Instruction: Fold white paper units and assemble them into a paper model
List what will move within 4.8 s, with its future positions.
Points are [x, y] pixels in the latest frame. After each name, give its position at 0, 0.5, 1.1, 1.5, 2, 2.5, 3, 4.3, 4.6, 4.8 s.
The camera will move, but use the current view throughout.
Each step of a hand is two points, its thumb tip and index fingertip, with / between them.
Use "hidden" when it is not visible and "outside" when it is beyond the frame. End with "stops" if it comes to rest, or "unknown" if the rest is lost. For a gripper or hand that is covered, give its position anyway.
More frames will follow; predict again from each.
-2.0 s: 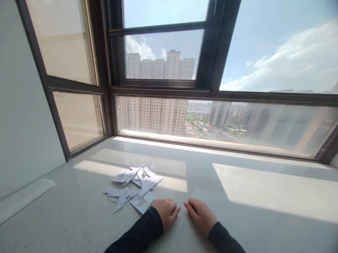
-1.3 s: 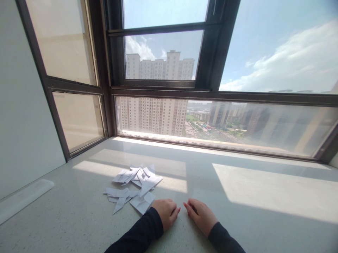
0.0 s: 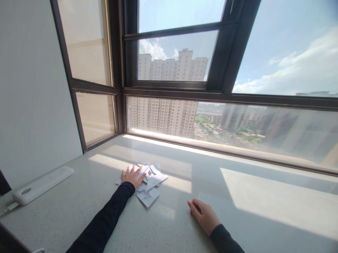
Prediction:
square folded white paper: [148, 197] [174, 225] stops
white paper heart: hidden [193, 182] [194, 183] [197, 177] [175, 181] [164, 166] [162, 166] [173, 183] [174, 189] [176, 187]
white paper heart: hidden hidden hidden hidden hidden hidden [193, 178] [189, 186] [181, 186] [178, 185]
white paper heart: hidden hidden [161, 211] [152, 219] stops
long folded paper boat: [156, 181] [195, 210] [192, 204] [216, 210] stops
left hand: [145, 175]/[142, 168] [185, 200]/[184, 184] [167, 187]/[170, 180] [166, 179]/[169, 179] [166, 179]/[167, 177] [159, 174]/[155, 174] [157, 174]/[154, 169] [170, 187]/[173, 187] [171, 188]/[176, 192] [168, 182]/[173, 187]
right hand: [189, 202]/[193, 215] [201, 192]/[201, 195] [197, 190]/[196, 188] [206, 186]/[200, 183] [194, 195]/[186, 182] [175, 211]/[175, 192] [200, 188]/[198, 194] [204, 193]/[199, 189] [196, 196]/[188, 192] [195, 196]/[186, 193]

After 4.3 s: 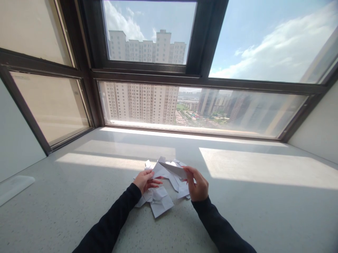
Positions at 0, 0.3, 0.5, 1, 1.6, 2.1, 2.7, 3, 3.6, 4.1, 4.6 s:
white paper heart: [160, 169] [161, 175] [162, 172] [163, 168] [162, 172] [137, 157] [132, 158] stops
white paper heart: [174, 169] [167, 170] [164, 170] [163, 168] [162, 172] [137, 157] [132, 158] stops
white paper heart: [142, 201] [142, 201] [142, 201] [142, 201] [142, 201] [142, 201] [142, 201] [142, 201] [142, 201] [142, 201] [159, 177]
long folded paper boat: hidden hidden hidden hidden hidden hidden hidden hidden [170, 177] [187, 178] [187, 178]
left hand: [157, 173]/[159, 172] [157, 174]/[162, 176] [154, 169]/[160, 173] [156, 170]/[160, 170] [166, 178]/[169, 187] [144, 163]/[147, 163] [139, 161]/[143, 162] stops
right hand: [188, 172]/[183, 170] [181, 176]/[174, 174] [180, 176]/[172, 175] [179, 177]/[174, 170] [173, 176]/[171, 168] [179, 181]/[174, 170] [174, 179]/[176, 168] [177, 178]/[174, 178] [175, 176]/[174, 170] [158, 194]/[159, 184] [162, 184]/[163, 186]

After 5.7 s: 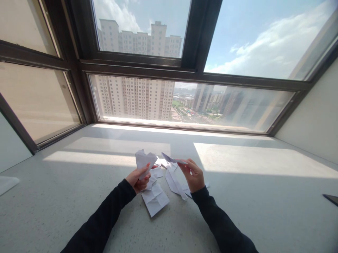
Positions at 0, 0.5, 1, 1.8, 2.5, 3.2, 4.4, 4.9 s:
white paper heart: [145, 161] [147, 161] [154, 165] [160, 179] [160, 170] [164, 169] stops
white paper heart: [173, 160] [164, 171] [166, 172] [160, 184] [162, 172] [164, 169] stops
left hand: [150, 165]/[155, 168] [154, 165]/[153, 175] [150, 163]/[162, 184] [161, 177]/[167, 199] [157, 169]/[171, 181] [164, 178]/[159, 161] [160, 174]/[163, 172] [157, 172]/[163, 170]
right hand: [180, 166]/[176, 163] [174, 168]/[170, 163] [174, 175]/[174, 163] [164, 189]/[163, 160] [162, 180]/[156, 175] unknown

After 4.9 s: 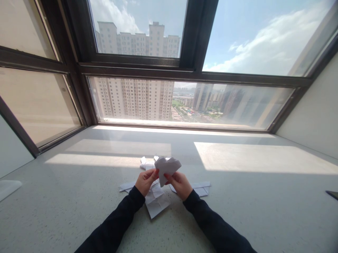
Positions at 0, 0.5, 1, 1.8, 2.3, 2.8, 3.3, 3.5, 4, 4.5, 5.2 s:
white paper heart: [167, 169] [166, 169] [165, 170] [174, 164] [173, 164] [171, 167] [194, 156] [192, 158] [195, 155] stops
white paper heart: [167, 169] [166, 169] [165, 170] [174, 164] [173, 164] [171, 167] [194, 156] [193, 158] hidden hidden hidden
long folded paper boat: [175, 186] [175, 186] [175, 186] [175, 186] [175, 186] [175, 186] [175, 186] [175, 186] [169, 175] [175, 164] [176, 162]
left hand: [158, 172]/[164, 170] [163, 184]/[157, 159] [163, 178]/[161, 167] [166, 176]/[166, 186] [165, 176]/[165, 186] [163, 176]/[163, 185] [158, 173]/[161, 174] [157, 172]/[160, 175] [151, 167]/[153, 168] [155, 181]/[154, 175] [149, 164]/[152, 163]
right hand: [166, 175]/[162, 177] [166, 175]/[164, 179] [165, 177]/[163, 179] [169, 172]/[167, 175] [169, 172]/[170, 177] [173, 169]/[173, 165] [197, 157]/[201, 159] [198, 156]/[205, 154] [172, 178]/[177, 177] [178, 167]/[175, 169] [181, 166]/[177, 165]

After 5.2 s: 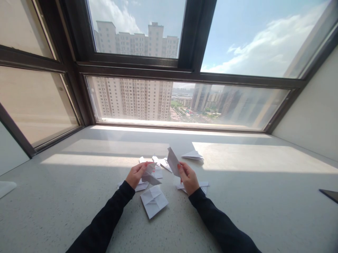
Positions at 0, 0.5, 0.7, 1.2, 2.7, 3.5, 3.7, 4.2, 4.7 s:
square folded white paper: [154, 202] [154, 202] [154, 202] [154, 202] [154, 202] [154, 202] [153, 211] [149, 213] [149, 213]
long folded paper boat: [173, 162] [173, 161] [171, 165] [166, 184] [163, 179] [173, 159] [170, 161] [164, 171] [164, 176]
long folded paper boat: [138, 186] [141, 177] [138, 160] [156, 176] [163, 179] [174, 158] [171, 160] [164, 171] [164, 176]
small folded white paper: [151, 175] [154, 200] stops
left hand: [147, 164]/[151, 163] [138, 179]/[133, 176] [140, 163]/[137, 162] [158, 174]/[159, 174] [165, 188]/[170, 183] [164, 192]/[168, 181] [159, 184]/[158, 186] [155, 176]/[158, 162] [156, 177]/[161, 172]
right hand: [179, 166]/[175, 165] [177, 167]/[175, 164] [175, 169]/[172, 166] [169, 179]/[164, 184] [167, 185]/[162, 175] [183, 165]/[181, 163] [181, 167]/[179, 164] [172, 177]/[169, 176] [172, 179]/[166, 177]

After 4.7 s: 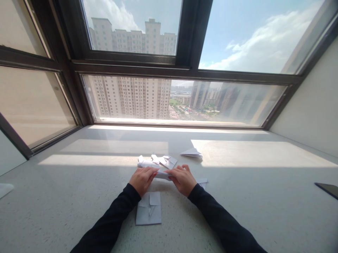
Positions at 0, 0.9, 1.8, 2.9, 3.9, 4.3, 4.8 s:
left hand: [155, 175]/[160, 170] [156, 178]/[158, 178] [156, 181]/[156, 183] stops

